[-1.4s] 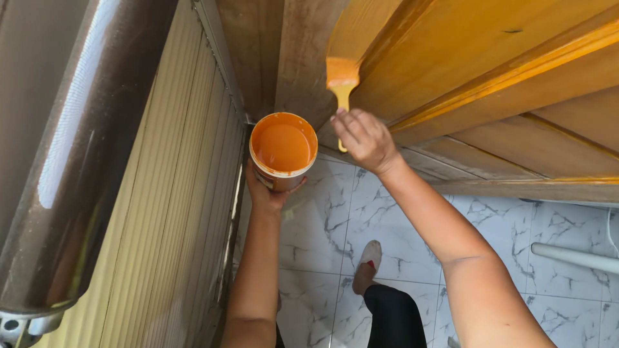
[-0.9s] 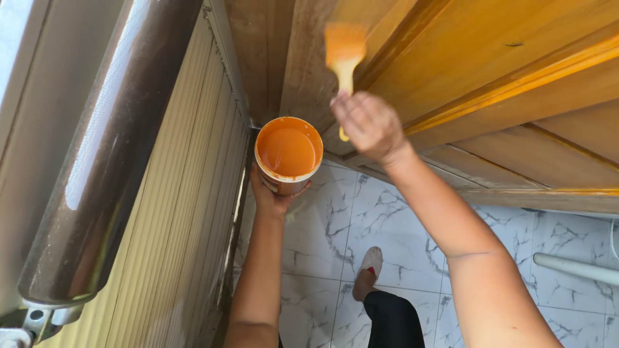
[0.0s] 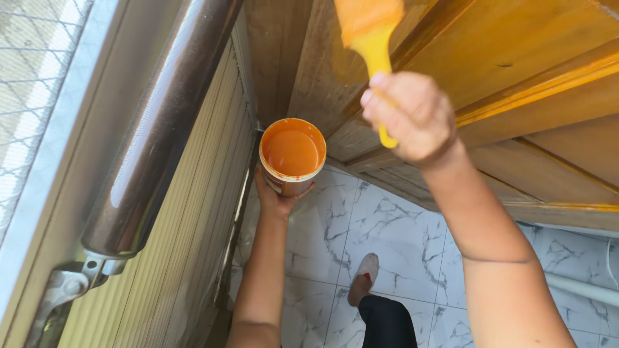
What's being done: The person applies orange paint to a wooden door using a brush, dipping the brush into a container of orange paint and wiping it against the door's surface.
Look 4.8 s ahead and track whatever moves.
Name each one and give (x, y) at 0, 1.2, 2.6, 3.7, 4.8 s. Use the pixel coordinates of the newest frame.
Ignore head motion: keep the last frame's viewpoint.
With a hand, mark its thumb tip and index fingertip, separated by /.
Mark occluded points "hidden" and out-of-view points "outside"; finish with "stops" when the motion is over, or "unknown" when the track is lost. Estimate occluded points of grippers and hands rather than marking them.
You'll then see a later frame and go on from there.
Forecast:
yellow-handled paintbrush: (374, 50) (357, 20) outside (350, 59) (389, 74)
round container of orange paint: (292, 157) (288, 152) (291, 136) (288, 140) (297, 142)
left hand: (256, 165)/(281, 154) (253, 162)/(279, 150) (254, 149)/(282, 136) (249, 150)/(278, 137) (261, 152)/(289, 140)
right hand: (371, 100)/(370, 96) (361, 66)/(358, 60) (388, 58)/(383, 55) (360, 98)/(358, 97) (392, 116)/(389, 115)

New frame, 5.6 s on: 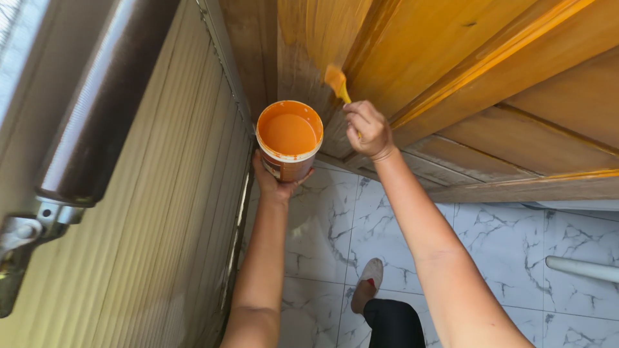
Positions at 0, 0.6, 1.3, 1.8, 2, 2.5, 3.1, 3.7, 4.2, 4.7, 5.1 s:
yellow-handled paintbrush: (343, 93) (334, 108) (359, 57) (327, 89) (334, 61) (330, 82) (318, 88) (329, 80) (363, 31) (307, 105) (337, 14)
round container of orange paint: (289, 140) (291, 145) (292, 138) (288, 145) (284, 145) (280, 147) (279, 148) (280, 147) (277, 145) (269, 151) (263, 145)
left hand: (255, 152)/(282, 142) (260, 157)/(285, 148) (258, 152)/(283, 142) (256, 156)/(281, 146) (253, 157)/(278, 146) (249, 160)/(273, 148) (246, 160)/(270, 148) (248, 158)/(272, 147) (246, 157)/(270, 145) (238, 161)/(263, 149) (231, 157)/(257, 142)
right hand: (351, 119)/(347, 116) (343, 129)/(340, 127) (371, 96)/(367, 95) (340, 121)/(337, 116) (341, 101)/(338, 96) (331, 118)/(332, 106) (331, 103)/(330, 94) (344, 98)/(343, 89) (380, 76)/(383, 52) (318, 120)/(316, 108) (344, 40)/(346, 15)

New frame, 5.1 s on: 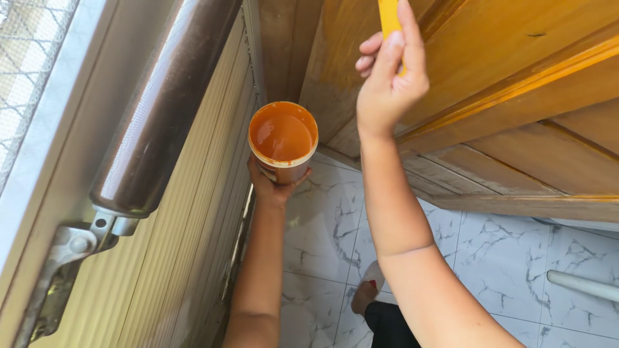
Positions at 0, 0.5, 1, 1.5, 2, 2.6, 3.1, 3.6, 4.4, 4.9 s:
yellow-handled paintbrush: (389, 12) (327, 84) (331, 113) (393, 17) (427, 13) (361, 103) (353, 116) (371, 88) (373, 85) (467, 22)
round container of orange paint: (282, 141) (279, 145) (281, 142) (290, 140) (285, 140) (286, 143) (292, 144) (292, 148) stops
left hand: (250, 151)/(275, 137) (247, 154)/(272, 141) (250, 152)/(275, 139) (256, 151)/(282, 138) (253, 148)/(279, 135) (255, 150)/(281, 138) (263, 152)/(286, 142) (264, 154)/(289, 144) (262, 161)/(285, 149) (262, 158)/(284, 147)
right hand: (393, 40)/(398, 13) (341, 109)/(340, 93) (339, 123)/(338, 112) (400, 62)/(406, 35) (433, 76)/(441, 44) (374, 132)/(375, 116) (363, 133)/(362, 122) (376, 119)/(379, 103) (365, 123)/(374, 98) (434, 82)/(464, 51)

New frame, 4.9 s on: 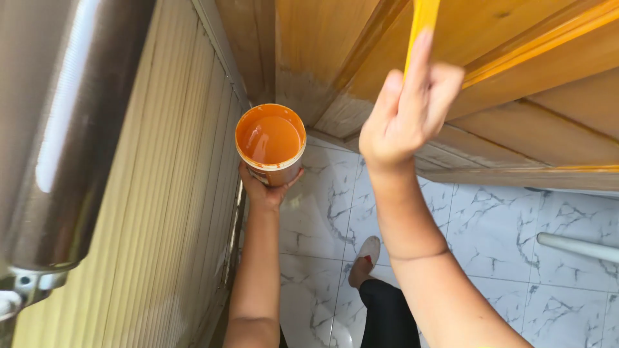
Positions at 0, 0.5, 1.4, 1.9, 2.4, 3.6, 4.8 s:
yellow-handled paintbrush: (426, 12) (330, 78) outside outside (300, 60) (296, 77) (315, 54)
round container of orange paint: (271, 144) (263, 139) (253, 134) (250, 134) (246, 139) stops
left hand: (243, 155)/(265, 140) (232, 152)/(259, 136) (216, 145)/(249, 124) (213, 146)/(244, 127) (212, 149)/(241, 131) (220, 155)/(246, 140) (220, 153)/(246, 134)
right hand: (398, 75)/(422, 46) (328, 111)/(329, 86) outside (319, 21)/outside (302, 100)/(300, 70) (315, 117)/(302, 91) (332, 105)/(330, 67)

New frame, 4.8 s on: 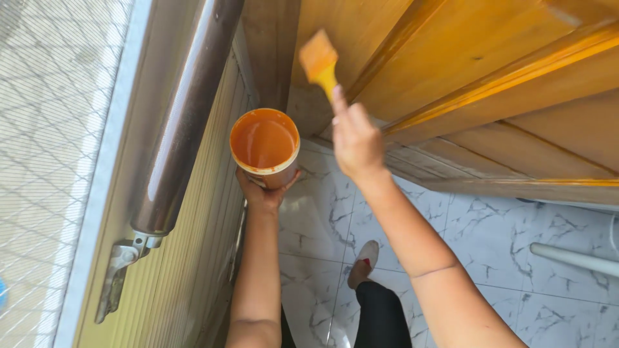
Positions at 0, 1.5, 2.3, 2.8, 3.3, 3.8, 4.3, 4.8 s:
yellow-handled paintbrush: (327, 80) outside outside outside outside outside hidden (334, 9)
round container of orange paint: (265, 148) (282, 160) (291, 151) (286, 150) (282, 148) (283, 145) (280, 139) (282, 148)
left hand: (239, 158)/(261, 143) (244, 183)/(273, 161) (248, 173)/(281, 152) (241, 171)/(275, 150) (238, 167)/(273, 147) (237, 165)/(275, 142) (237, 163)/(274, 143) (236, 168)/(268, 151)
right hand: (339, 122)/(339, 92) (394, 39)/outside outside outside outside outside unknown

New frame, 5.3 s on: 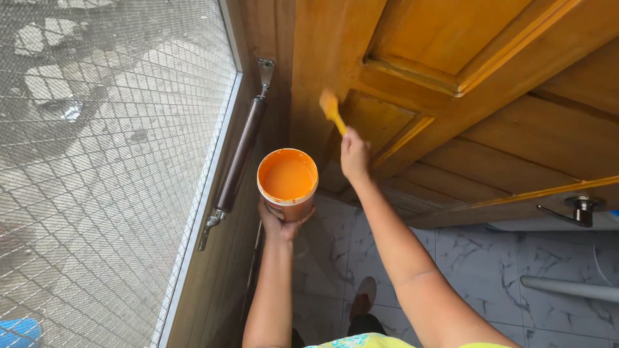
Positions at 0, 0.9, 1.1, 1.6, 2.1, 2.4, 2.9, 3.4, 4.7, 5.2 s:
yellow-handled paintbrush: (335, 116) (370, 164) (391, 178) (360, 144) (316, 111) (317, 84) (298, 128) (294, 76) (322, 126) (332, 116)
round container of orange paint: (287, 183) (315, 194) (333, 205) (333, 221) (301, 211) (289, 204) (285, 200) (283, 204) (287, 208) (290, 209)
left hand: (260, 195)/(281, 185) (289, 206)/(305, 195) (307, 219)/(325, 201) (299, 233)/(321, 218) (265, 217)/(290, 206) (257, 207)/(281, 197) (253, 201)/(278, 192) (253, 208)/(277, 197) (258, 207)/(284, 201) (265, 209)/(288, 202)
right hand: (347, 131)/(347, 123) (391, 184)/(378, 185) (414, 197)/(401, 197) (377, 158)/(373, 142) (324, 130)/(323, 113) (327, 114)/(327, 96) (307, 148)/(304, 140) (293, 111)/(295, 113) (329, 139)/(326, 135) (341, 136)/(338, 124)

